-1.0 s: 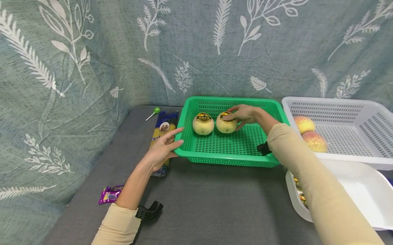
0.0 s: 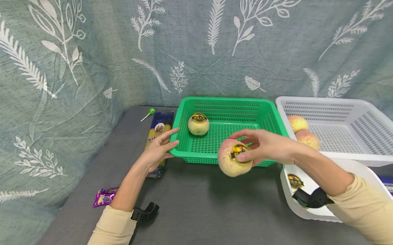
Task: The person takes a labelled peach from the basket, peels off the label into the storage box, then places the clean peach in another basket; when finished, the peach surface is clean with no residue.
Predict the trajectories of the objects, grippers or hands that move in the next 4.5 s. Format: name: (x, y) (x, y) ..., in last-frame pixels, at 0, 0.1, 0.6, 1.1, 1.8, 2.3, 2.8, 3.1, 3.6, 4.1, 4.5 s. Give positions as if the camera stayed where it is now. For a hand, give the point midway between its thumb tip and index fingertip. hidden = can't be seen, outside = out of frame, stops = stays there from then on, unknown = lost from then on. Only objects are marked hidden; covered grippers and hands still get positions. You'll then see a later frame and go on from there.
yellow-pink speckled peach: (235, 158) (235, 171) (234, 199) stops
round black and gold label: (240, 154) (239, 167) (236, 197) (235, 195) (235, 195) (235, 195) (236, 194) (237, 192) (295, 177) (316, 184) (313, 181)
left hand: (172, 134) (171, 135) (172, 134) (158, 122) (217, 183) (226, 190) stops
right hand: (223, 148) (222, 160) (221, 186) (222, 186) (223, 185) (229, 177) (233, 186) (235, 185) (290, 172) (309, 179) (307, 176)

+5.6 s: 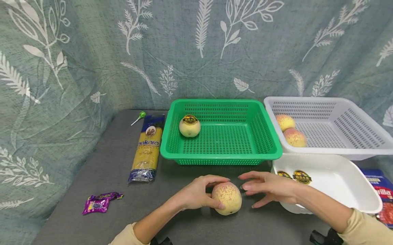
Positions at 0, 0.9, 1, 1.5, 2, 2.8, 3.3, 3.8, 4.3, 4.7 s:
yellow-pink speckled peach: (227, 198) (226, 198) (227, 198) (226, 197) (227, 198) (292, 133) (315, 124) (311, 125) (307, 126) (305, 124)
left hand: (218, 191) (184, 146) (165, 133) (157, 134) (164, 137) stops
right hand: (233, 179) (217, 187) (217, 187) (217, 187) (217, 188) (285, 128) (304, 119) unknown

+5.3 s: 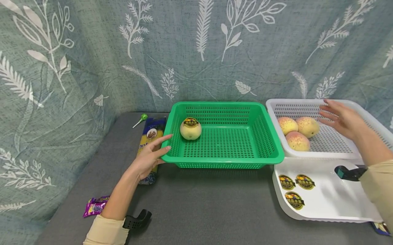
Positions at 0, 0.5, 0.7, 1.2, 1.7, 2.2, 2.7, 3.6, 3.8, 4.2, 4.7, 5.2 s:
yellow-pink peach: (191, 129) (191, 129) (191, 129) (191, 129) (191, 129) (190, 129) (190, 130) (209, 140) (217, 162) (225, 197) (228, 208) (229, 208)
round black and gold label: (191, 122) (191, 122) (191, 122) (191, 122) (191, 122) (190, 122) (190, 126) (215, 136) (222, 159) (229, 196) (231, 205) (230, 203)

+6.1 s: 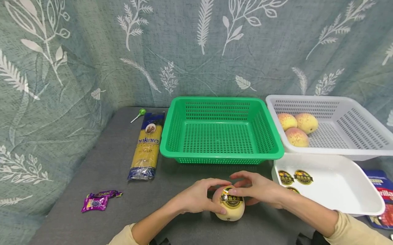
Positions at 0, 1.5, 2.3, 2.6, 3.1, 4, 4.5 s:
round black and gold label: (231, 197) (231, 197) (290, 168) (309, 184) (312, 195) stops
right hand: (222, 180) (225, 187) (284, 162) (301, 179) (302, 188) (255, 170) (220, 188)

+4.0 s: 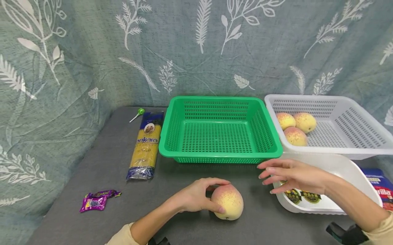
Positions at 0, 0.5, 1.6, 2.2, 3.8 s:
left hand: (219, 194) (219, 194) (154, 129) (163, 134) unknown
right hand: (254, 169) (219, 188) stops

